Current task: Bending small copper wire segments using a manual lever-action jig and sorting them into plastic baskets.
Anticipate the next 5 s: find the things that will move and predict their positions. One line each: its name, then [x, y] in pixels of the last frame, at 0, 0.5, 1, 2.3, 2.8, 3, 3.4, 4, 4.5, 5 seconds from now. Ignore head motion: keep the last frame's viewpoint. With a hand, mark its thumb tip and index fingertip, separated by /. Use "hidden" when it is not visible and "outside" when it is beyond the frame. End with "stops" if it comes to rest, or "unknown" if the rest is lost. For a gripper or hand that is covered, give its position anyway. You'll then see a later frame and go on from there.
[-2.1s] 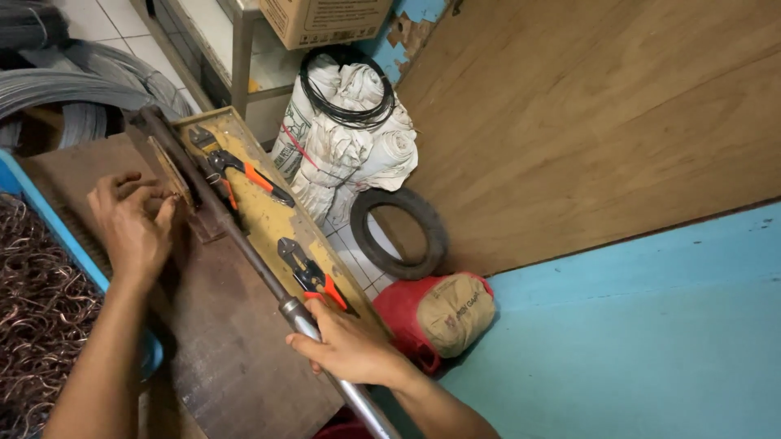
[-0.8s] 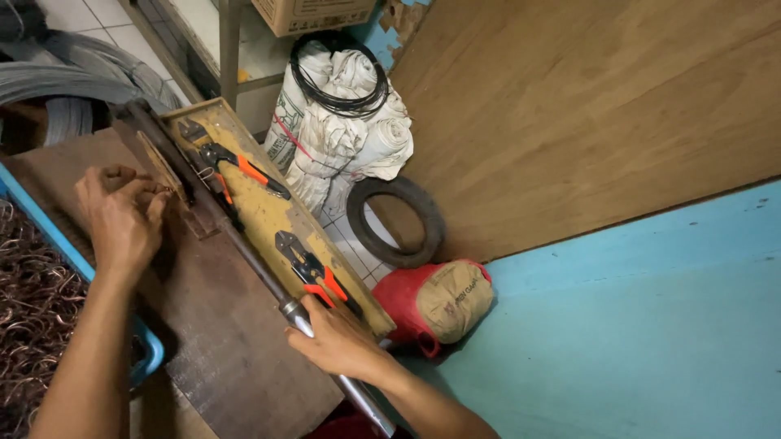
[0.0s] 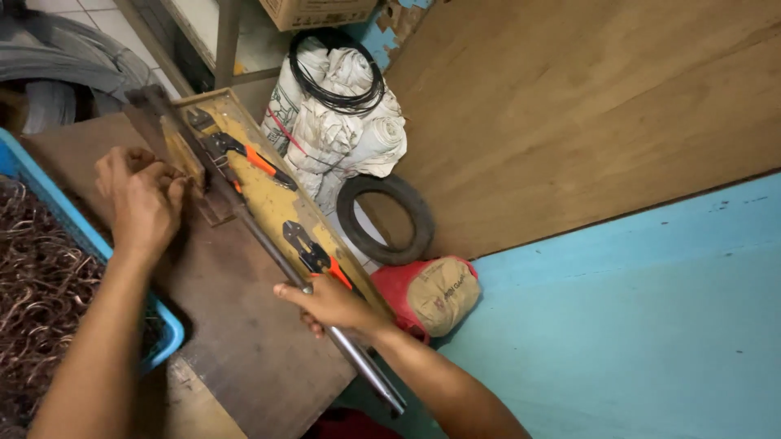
long metal jig lever: [287, 270] [274, 266] [272, 261] [277, 260] [278, 260] [281, 268] stops
left hand: [181, 182]/[176, 177] [180, 181]/[171, 182] [173, 180]/[169, 181] [171, 177]/[168, 177] [178, 176]/[170, 176] [176, 178]/[170, 175] [176, 179]/[169, 174] [188, 186]/[182, 188] [181, 192]/[165, 190] [182, 187]/[177, 182]
right hand: [280, 293]/[293, 312] [266, 288]/[281, 303] [267, 284]/[285, 302] [274, 280]/[287, 296] [271, 278]/[293, 294] [271, 280]/[296, 277] [278, 286]/[297, 271] [284, 292]/[296, 289] [290, 289]/[304, 268] [287, 292]/[300, 287]

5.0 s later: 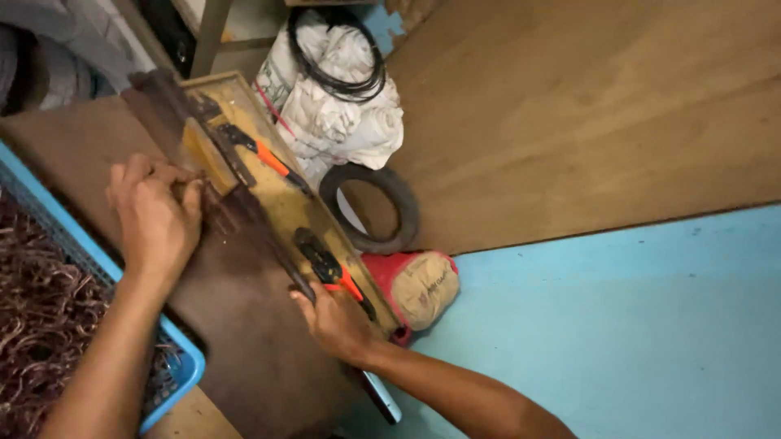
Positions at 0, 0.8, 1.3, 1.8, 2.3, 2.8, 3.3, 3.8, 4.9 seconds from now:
long metal jig lever: [294, 273] [296, 277] [291, 283] [284, 288] [290, 280] stops
small copper wire segment: [199, 180] [198, 217] [200, 285] hidden hidden hidden hidden hidden hidden
left hand: [196, 185]/[191, 179] [190, 221]/[188, 212] [194, 299]/[177, 304] outside outside outside outside outside outside
right hand: [298, 300]/[309, 294] [291, 300]/[312, 325] [295, 309]/[308, 331] [287, 317]/[291, 321] [237, 361]/[235, 323] outside outside unknown

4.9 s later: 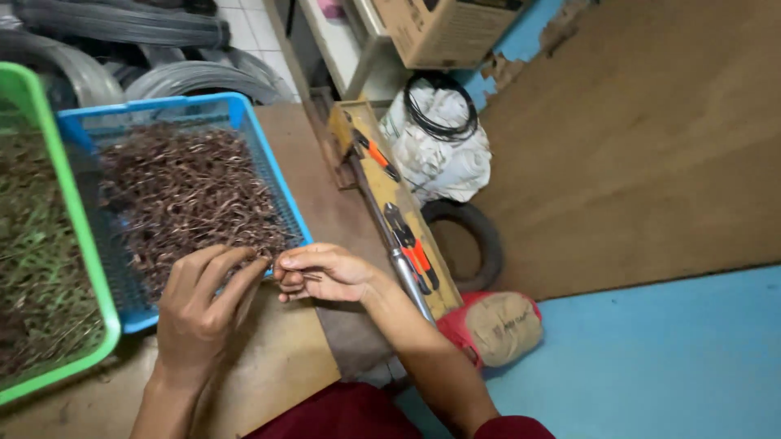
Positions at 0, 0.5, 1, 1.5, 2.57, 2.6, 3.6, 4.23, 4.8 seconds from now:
long metal jig lever: [384, 232] [384, 232] [397, 220] [400, 202] [399, 216] stops
small copper wire segment: [272, 260] [325, 210] [336, 177] [342, 158] [348, 153] [347, 154] [349, 150] [359, 142] [353, 178]
left hand: [255, 280]/[260, 257] [325, 212]/[323, 208] [332, 179]/[322, 179] [340, 161]/[331, 150] [345, 153]/[337, 149] [345, 153]/[336, 151] [343, 151]/[339, 143] [355, 145]/[351, 143] [349, 184]/[345, 184]
right hand: [290, 261]/[280, 273] [384, 220]/[381, 213] [407, 235]/[405, 232] [409, 221]/[409, 221] [399, 227]/[403, 240] [399, 226]/[404, 240] [397, 228]/[405, 244] [404, 237]/[412, 237] [405, 232]/[411, 252]

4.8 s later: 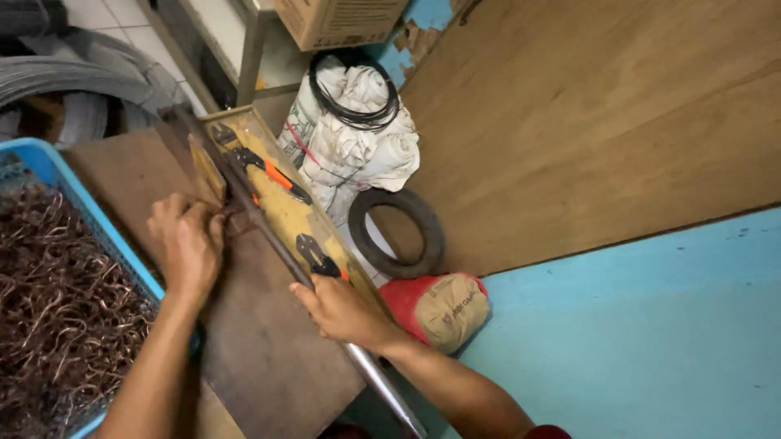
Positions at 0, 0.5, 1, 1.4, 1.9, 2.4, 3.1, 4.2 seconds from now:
long metal jig lever: [294, 268] [290, 278] [282, 305] stops
small copper wire segment: [226, 212] [175, 281] hidden hidden hidden hidden hidden hidden
left hand: [221, 222]/[215, 223] [167, 289]/[158, 289] [105, 353]/[93, 353] [67, 411]/[53, 414] outside outside outside outside
right hand: [299, 290]/[313, 311] [298, 302]/[308, 319] [258, 326]/[261, 279] [113, 382]/[97, 379] [12, 357]/[11, 307] outside outside outside

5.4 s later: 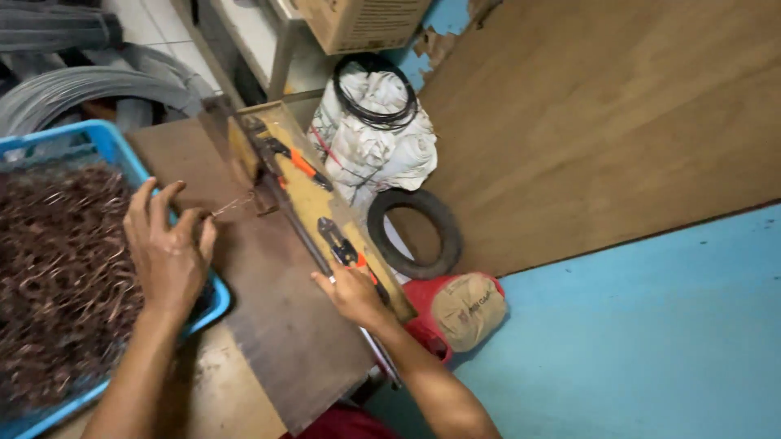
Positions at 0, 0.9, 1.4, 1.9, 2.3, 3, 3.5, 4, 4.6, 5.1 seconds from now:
small copper wire segment: [227, 207] [255, 187] [244, 181] [245, 179] [242, 179] [246, 174] [250, 168] [246, 173] [236, 181] [255, 230]
left hand: [209, 223]/[200, 218] [244, 193]/[239, 190] [239, 184]/[235, 184] [239, 181]/[232, 178] [239, 179]/[232, 176] [241, 176]/[235, 170] [243, 173]/[243, 167] [239, 176]/[240, 162] [233, 187]/[235, 173] [248, 241]/[237, 240]
right hand: [317, 278]/[332, 272] [326, 259]/[342, 271] [320, 270]/[336, 277] [321, 274]/[331, 285] [324, 272]/[335, 282] [324, 267]/[332, 280] [328, 277]/[335, 286] [328, 280]/[338, 275] [319, 284]/[333, 286] [321, 291]/[340, 305]

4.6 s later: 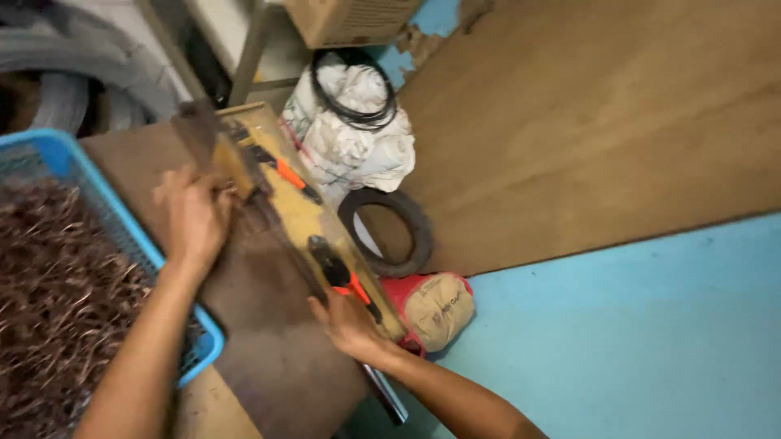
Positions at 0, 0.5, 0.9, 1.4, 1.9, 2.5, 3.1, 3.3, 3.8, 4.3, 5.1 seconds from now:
long metal jig lever: [310, 280] [330, 294] [311, 296] [317, 313] stops
small copper wire segment: [229, 190] [249, 246] [178, 291] [179, 364] hidden hidden hidden hidden hidden hidden hidden
left hand: [226, 198]/[228, 181] [242, 258]/[229, 257] [167, 315]/[159, 317] [174, 382]/[166, 383] outside outside outside outside outside outside outside
right hand: [314, 304]/[327, 304] [328, 323]/[346, 337] [314, 328]/[323, 336] [257, 362]/[250, 318] [119, 381]/[113, 345] outside outside outside outside outside outside

